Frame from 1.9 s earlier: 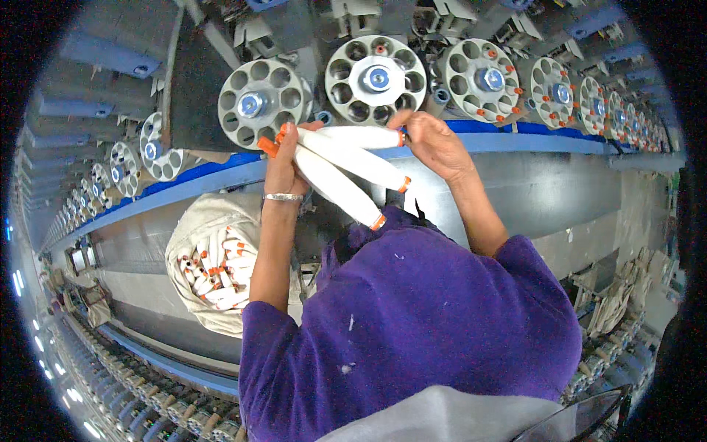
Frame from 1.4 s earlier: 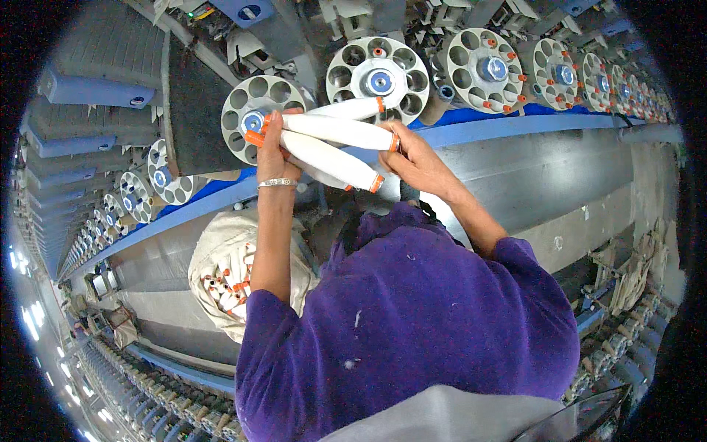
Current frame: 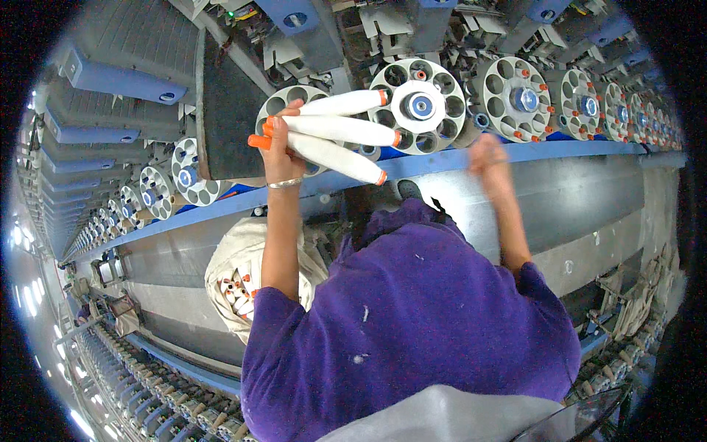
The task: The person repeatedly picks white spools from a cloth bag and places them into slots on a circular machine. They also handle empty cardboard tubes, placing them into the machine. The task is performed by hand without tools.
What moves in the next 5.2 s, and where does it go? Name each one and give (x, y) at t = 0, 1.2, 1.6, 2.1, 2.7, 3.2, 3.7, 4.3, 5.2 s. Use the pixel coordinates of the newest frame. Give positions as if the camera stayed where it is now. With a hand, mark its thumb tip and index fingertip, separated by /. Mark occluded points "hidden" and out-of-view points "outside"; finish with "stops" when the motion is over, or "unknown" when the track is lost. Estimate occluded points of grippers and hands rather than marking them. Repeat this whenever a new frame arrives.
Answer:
bunch of white yarn spools: (329, 133) (391, 74) (381, 79) (434, 123) hidden hidden hidden hidden hidden
thin white spool with orange core: hidden hidden hidden hidden (425, 123) (422, 116) (420, 119) (408, 146) (396, 168)
left hand: (277, 119)/(294, 113) (361, 4)/(379, 31) (339, 15)/(360, 41) (428, 91)/(428, 103) (391, 59)/(426, 76) (366, 70)/(362, 65) (400, 117)/(397, 114) (398, 167)/(385, 151) (371, 162)/(384, 142)
right hand: (491, 149)/(488, 156) (437, 117)/(435, 122) (514, 113)/(510, 104) (472, 116)/(469, 123) (443, 118)/(438, 114) (425, 147)/(430, 120) (415, 145)/(410, 131) (443, 135)/(438, 121) (475, 141)/(465, 136)

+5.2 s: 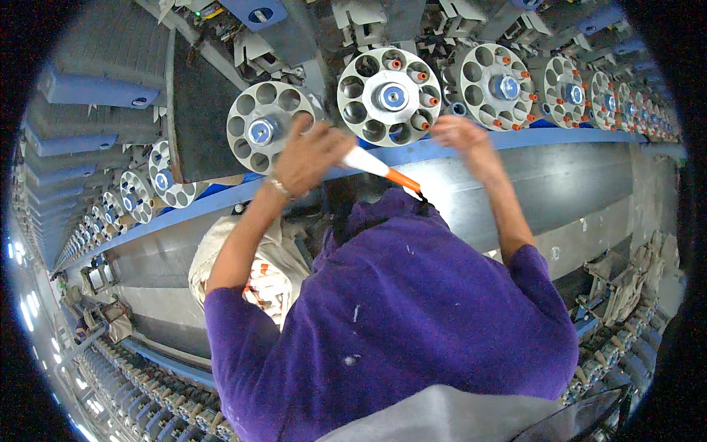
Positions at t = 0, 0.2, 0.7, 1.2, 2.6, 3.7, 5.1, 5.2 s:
thin white spool with orange core: (367, 162) (407, 158) (412, 144) hidden hidden hidden hidden hidden
bunch of white yarn spools: hidden hidden hidden hidden (278, 315) (205, 270) (213, 196) (207, 203)
left hand: (340, 157)/(353, 136) (372, 134)/(383, 115) (393, 104)/(389, 86) (393, 56)/(397, 58) (292, 302)/(292, 303) (187, 263)/(191, 251) (174, 191)/(180, 181) (173, 198)/(176, 188)
right hand: (451, 131)/(440, 126) (399, 165)/(399, 170) (423, 138)/(414, 150) (453, 45)/(457, 50) (250, 266)/(251, 252) (275, 259)/(276, 250) (406, 116)/(402, 119) (480, 109)/(475, 102)

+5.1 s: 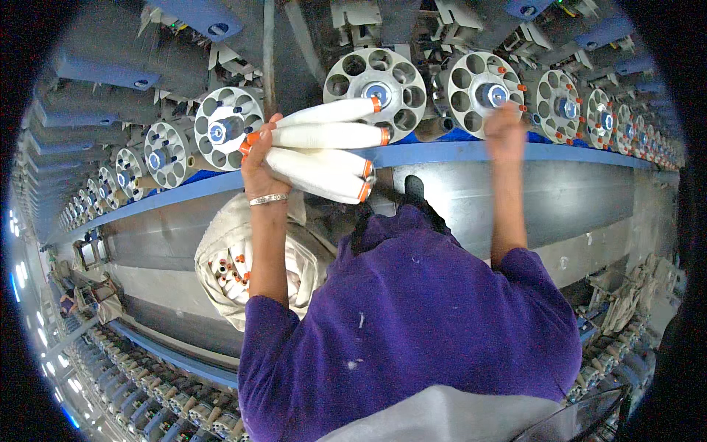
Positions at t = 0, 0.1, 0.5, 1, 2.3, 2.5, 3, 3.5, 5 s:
bunch of white yarn spools: (320, 148) (313, 155) (353, 137) (458, 104) (411, 93) (433, 98) (465, 147) (408, 89) (368, 86)
left hand: (267, 133)/(273, 124) (265, 141)/(267, 131) (309, 121)/(307, 105) (470, 97)/(463, 79) (366, 33)/(383, 56) (390, 34)/(406, 61) (485, 149)/(481, 140) (352, 48)/(372, 58) (330, 33)/(339, 36)
right hand: (506, 115)/(502, 117) (553, 122)/(549, 116) (449, 153)/(443, 160) (501, 100)/(496, 106) (563, 104)/(561, 110) (498, 111)/(486, 109) (518, 96)/(513, 95) (488, 83)/(484, 78) (477, 43)/(472, 56)

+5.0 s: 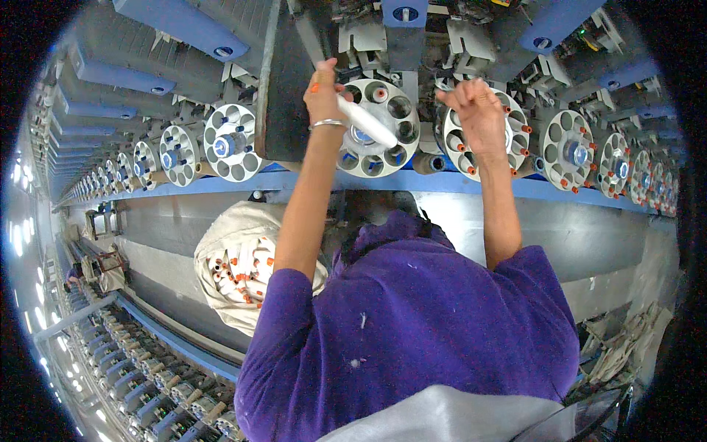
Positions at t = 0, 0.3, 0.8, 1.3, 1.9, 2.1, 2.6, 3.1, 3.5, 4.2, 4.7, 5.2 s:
bunch of white yarn spools: (359, 119) (367, 113) (370, 117) (370, 112) (399, 110) hidden hidden hidden hidden hidden hidden hidden
cream cloth bag of spools: (250, 267) (250, 267) (250, 267) (250, 267) (250, 267) (250, 267) (250, 267) (262, 265) (222, 295) (246, 280) (235, 280) (235, 280)
left hand: (325, 64)/(337, 65) (309, 53)/(343, 42) (307, 72)/(329, 68) (361, 77)/(365, 80) (380, 124)/(384, 128) (355, 124)/(350, 124) (238, 262)/(223, 262) (214, 257)/(208, 266) (186, 314)/(186, 310) (221, 272)/(214, 264) (250, 231)/(248, 226) (244, 272)/(243, 272)
right hand: (472, 82)/(465, 97) (385, 119)/(388, 104) (389, 136)/(390, 106) (391, 98)/(393, 102) (481, 82)/(475, 80) (424, 106)/(429, 106) (335, 153)/(320, 139) (289, 217)/(292, 197) (276, 242)/(277, 235) (284, 224)/(288, 213) (259, 241)/(253, 237) (243, 236)/(233, 230)

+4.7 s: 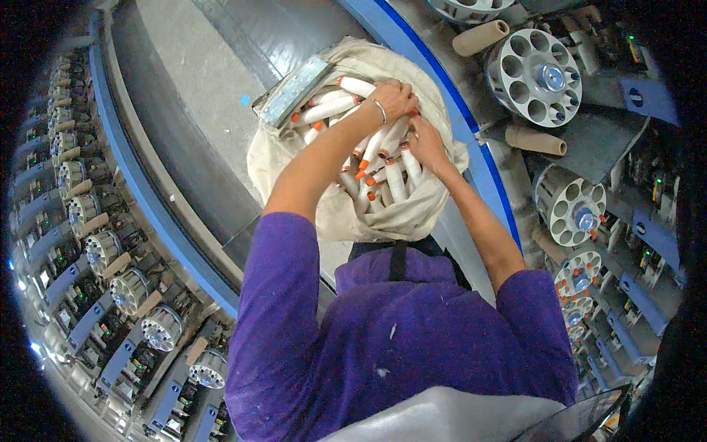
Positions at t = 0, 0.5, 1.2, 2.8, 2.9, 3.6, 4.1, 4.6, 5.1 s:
bunch of white yarn spools: hidden (295, 146) (340, 102) (512, 224) (518, 238) (500, 270) (501, 296) (539, 306) (560, 269)
left hand: (405, 106)/(408, 99) (343, 128)/(335, 124) (392, 107)/(380, 98) (536, 162)/(532, 169) (543, 182)/(539, 191) (520, 243)/(516, 236) (520, 282)/(519, 271) (551, 300)/(551, 290) (580, 247)/(577, 243)
right hand: (413, 130)/(410, 118) (393, 100)/(387, 80) (410, 100)/(408, 83) (569, 267)/(554, 271) (578, 291)/(563, 289) (534, 329)/(526, 336) (512, 326)/(512, 317) (526, 308)/(529, 284) (535, 290)/(537, 279)

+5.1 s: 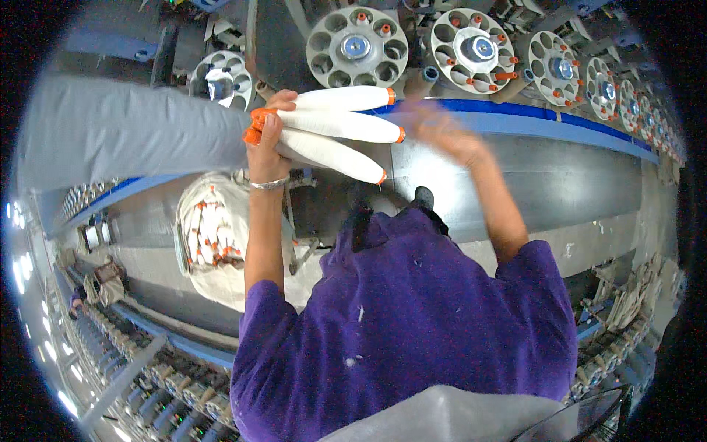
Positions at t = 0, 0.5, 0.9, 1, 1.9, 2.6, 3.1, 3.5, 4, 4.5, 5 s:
bunch of white yarn spools: (329, 128) (370, 64) (326, 60) (314, 66) (314, 74) hidden hidden hidden hidden hidden hidden
bunch of white yarn spools: hidden hidden hidden hidden hidden hidden (197, 235) (225, 226) (167, 216) (185, 133) (244, 85)
left hand: (271, 117)/(286, 110) (398, 76)/(399, 68) (293, 14)/(303, 15) (269, 23)/(285, 25) (314, 57)/(317, 52) (227, 195)/(218, 191) (187, 240)/(191, 237) (227, 202)/(223, 201) (134, 201)/(151, 189) (131, 130)/(153, 121) (182, 66)/(203, 67)
right hand: (446, 133)/(439, 123) (439, 76)/(432, 85) (361, 72)/(365, 68) (350, 96)/(358, 95) (406, 54)/(403, 60) (386, 36)/(389, 29) (229, 195)/(226, 196) (244, 211)/(242, 210) (198, 174)/(191, 153) (329, 16)/(328, 26) (276, 101)/(284, 104)

